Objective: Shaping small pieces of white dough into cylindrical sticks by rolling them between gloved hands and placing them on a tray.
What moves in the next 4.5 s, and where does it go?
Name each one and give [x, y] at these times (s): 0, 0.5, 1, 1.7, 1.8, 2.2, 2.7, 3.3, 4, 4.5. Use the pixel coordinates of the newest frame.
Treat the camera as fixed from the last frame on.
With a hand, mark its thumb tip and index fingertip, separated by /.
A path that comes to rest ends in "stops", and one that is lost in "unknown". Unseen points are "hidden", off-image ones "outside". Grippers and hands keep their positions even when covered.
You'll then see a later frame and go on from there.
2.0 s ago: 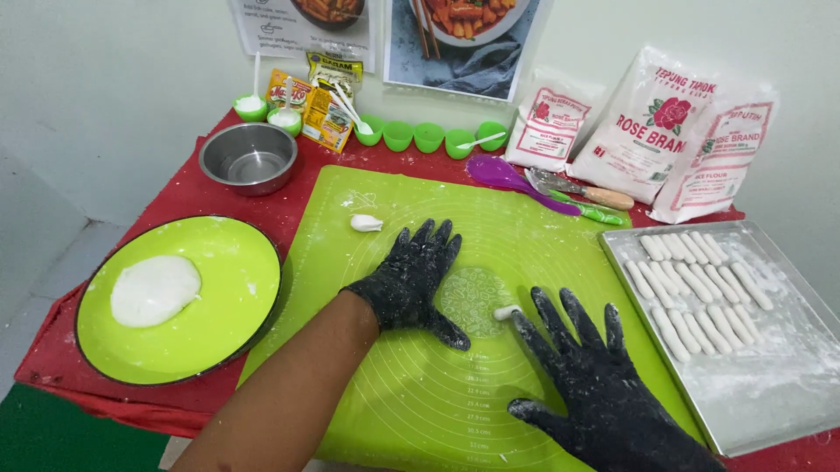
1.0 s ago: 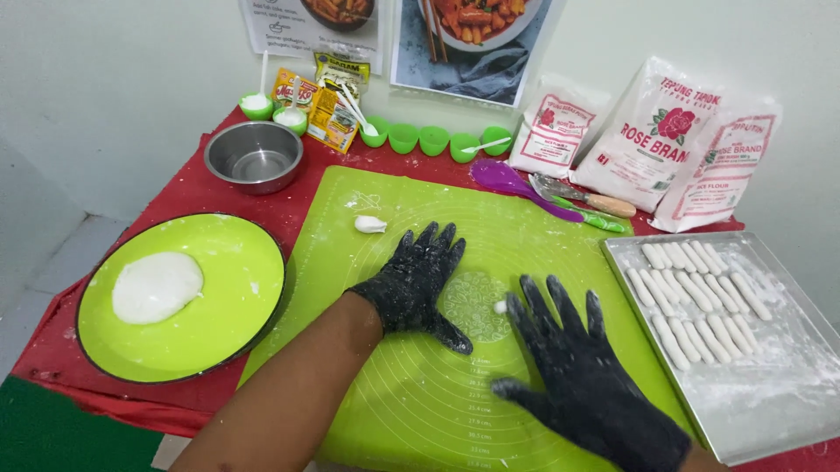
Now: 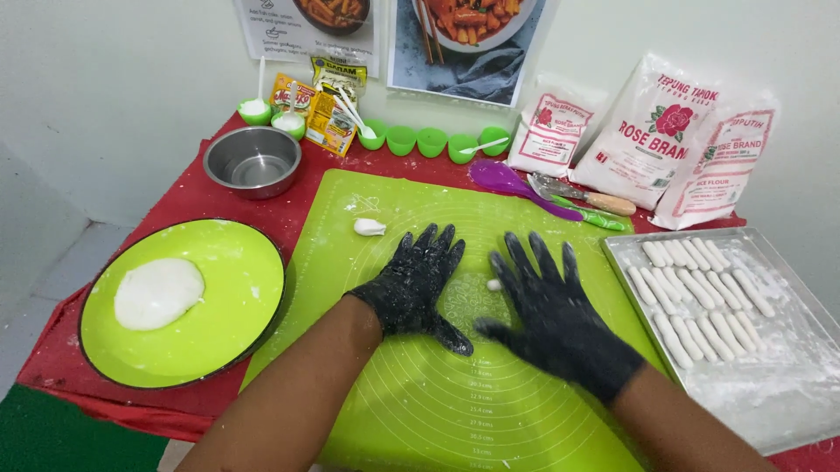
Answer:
white dough stick: [497, 285] [514, 320] [496, 270] [523, 320] [517, 320] [495, 270] [504, 308] [502, 307] [499, 307] hidden
right hand: [476, 326]/[494, 258] [510, 393]/[520, 308] [465, 267]/[483, 211] [522, 421]/[539, 322] [510, 403]/[528, 312] [459, 263]/[491, 215] [491, 391]/[509, 300] [468, 350]/[488, 260] [486, 403]/[504, 298] [466, 354]/[489, 260]

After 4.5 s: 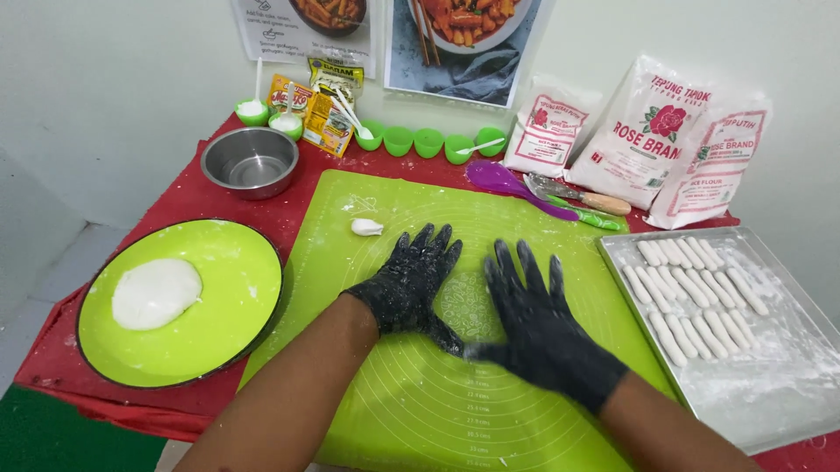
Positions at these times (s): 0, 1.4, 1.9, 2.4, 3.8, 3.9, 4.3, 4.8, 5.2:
white dough stick: hidden [501, 287] [489, 270] [512, 302] [506, 304] [506, 304] [497, 285] stops
right hand: [465, 354]/[487, 260] [479, 330]/[500, 251] [475, 319]/[481, 242] [526, 407]/[532, 297] [532, 409]/[529, 301] [530, 394]/[538, 292] [482, 332]/[497, 254] [497, 284]/[477, 260] [490, 289]/[480, 273]

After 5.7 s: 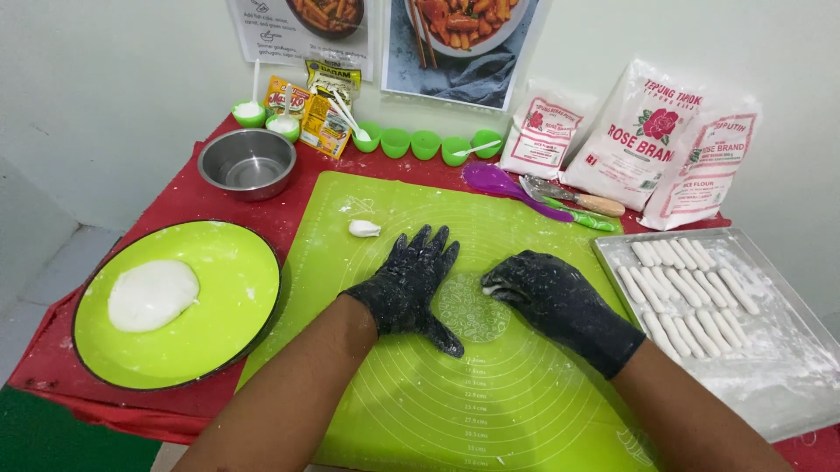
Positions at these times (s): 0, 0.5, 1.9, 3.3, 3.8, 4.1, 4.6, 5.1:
white dough stick: [492, 288] [530, 261] [733, 247] [721, 249] stops
right hand: [486, 293]/[486, 282] [534, 250]/[523, 237] [741, 234]/[726, 235] [720, 248]/[726, 238] [743, 225]/[737, 223] [654, 207]/[652, 194] [506, 305]/[497, 261] [514, 315]/[506, 281]

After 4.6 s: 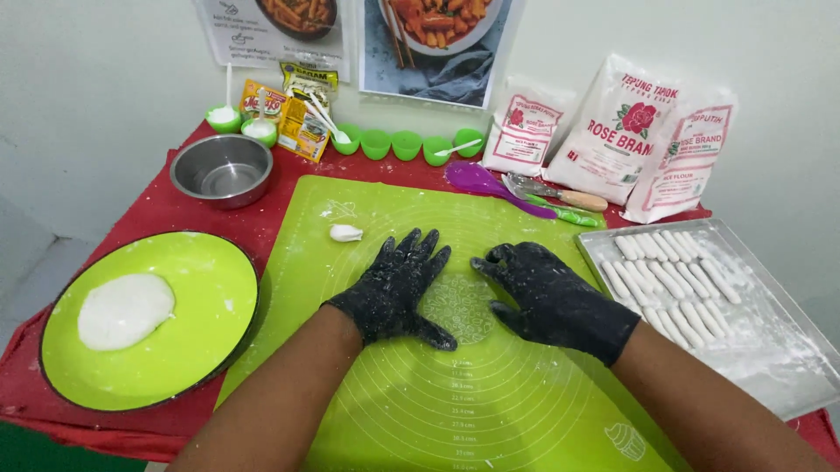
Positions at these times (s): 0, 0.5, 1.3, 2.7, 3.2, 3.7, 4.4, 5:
left hand: [444, 351]/[448, 252] [446, 347]/[450, 251] [446, 349]/[449, 251] [443, 349]/[449, 251] [446, 348]/[448, 250] [446, 349]/[448, 251] [399, 194]/[403, 170] [414, 199]/[375, 132]
right hand: [486, 305]/[476, 261] [494, 315]/[485, 281] [489, 311]/[474, 279] [500, 264]/[500, 248] [503, 230]/[504, 220] [496, 207]/[499, 203] [416, 232]/[417, 206] [374, 223]/[378, 197]

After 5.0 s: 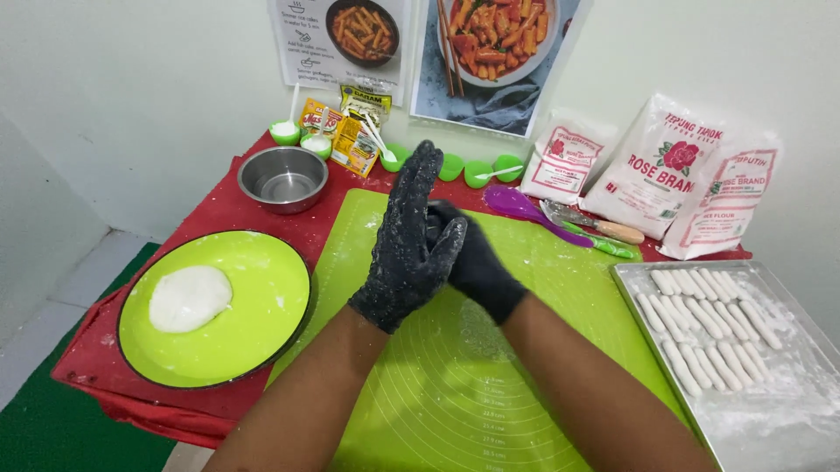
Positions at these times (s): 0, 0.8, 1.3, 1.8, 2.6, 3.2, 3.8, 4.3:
small white dough lump: hidden [496, 253] [487, 256] [489, 258] [483, 257] [489, 258] [490, 269] [502, 270]
left hand: [465, 217]/[436, 154] [497, 256]/[496, 236] [504, 268]/[502, 243] [496, 266]/[500, 243] [488, 264]/[490, 253] [495, 267]/[496, 248] [488, 271]/[492, 265] [486, 265]/[492, 266]
right hand: [423, 237]/[426, 214] [502, 269]/[510, 238] [501, 271]/[506, 248] [502, 273]/[513, 251] [503, 266]/[503, 252] [502, 270]/[502, 241] [494, 274]/[495, 259] [497, 272]/[498, 258]

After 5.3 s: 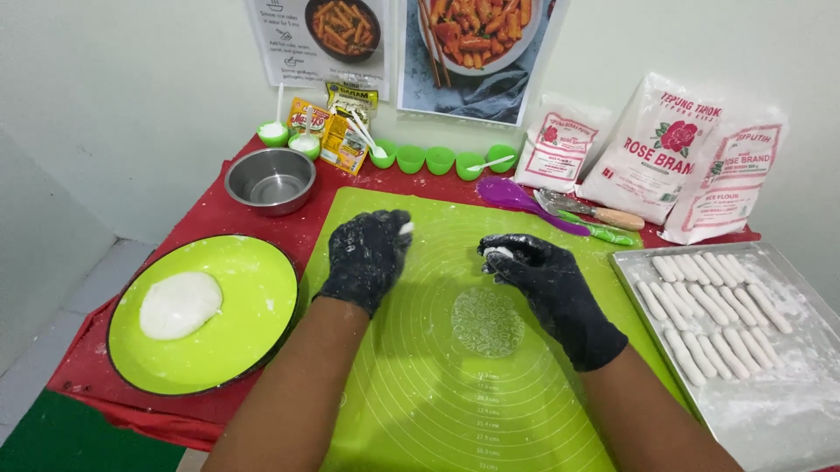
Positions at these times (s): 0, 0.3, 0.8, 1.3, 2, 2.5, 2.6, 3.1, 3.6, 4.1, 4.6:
small white dough lump: [497, 253] [502, 261] [505, 252] [479, 266] [495, 271] [486, 275] [489, 283] hidden hidden hidden hidden
small oval white dough piece: [406, 228] [399, 231] [386, 237] stops
left hand: [411, 231]/[411, 215] [393, 248]/[401, 230] [459, 237]/[465, 220] [481, 277]/[484, 267] [487, 263]/[497, 261] [474, 259]/[480, 257] [481, 277]/[484, 259] [482, 267]/[485, 255] [485, 269]/[486, 257] [486, 273]/[489, 253] [415, 207]/[481, 210]
right hand: [488, 253]/[487, 237] [483, 264]/[487, 245] [489, 253]/[484, 235] [470, 276]/[465, 242] [480, 272]/[483, 252] [461, 280]/[469, 252] [463, 290]/[473, 258] [468, 274]/[474, 251] [468, 280]/[476, 248] [463, 284]/[465, 255] [444, 291]/[444, 272]

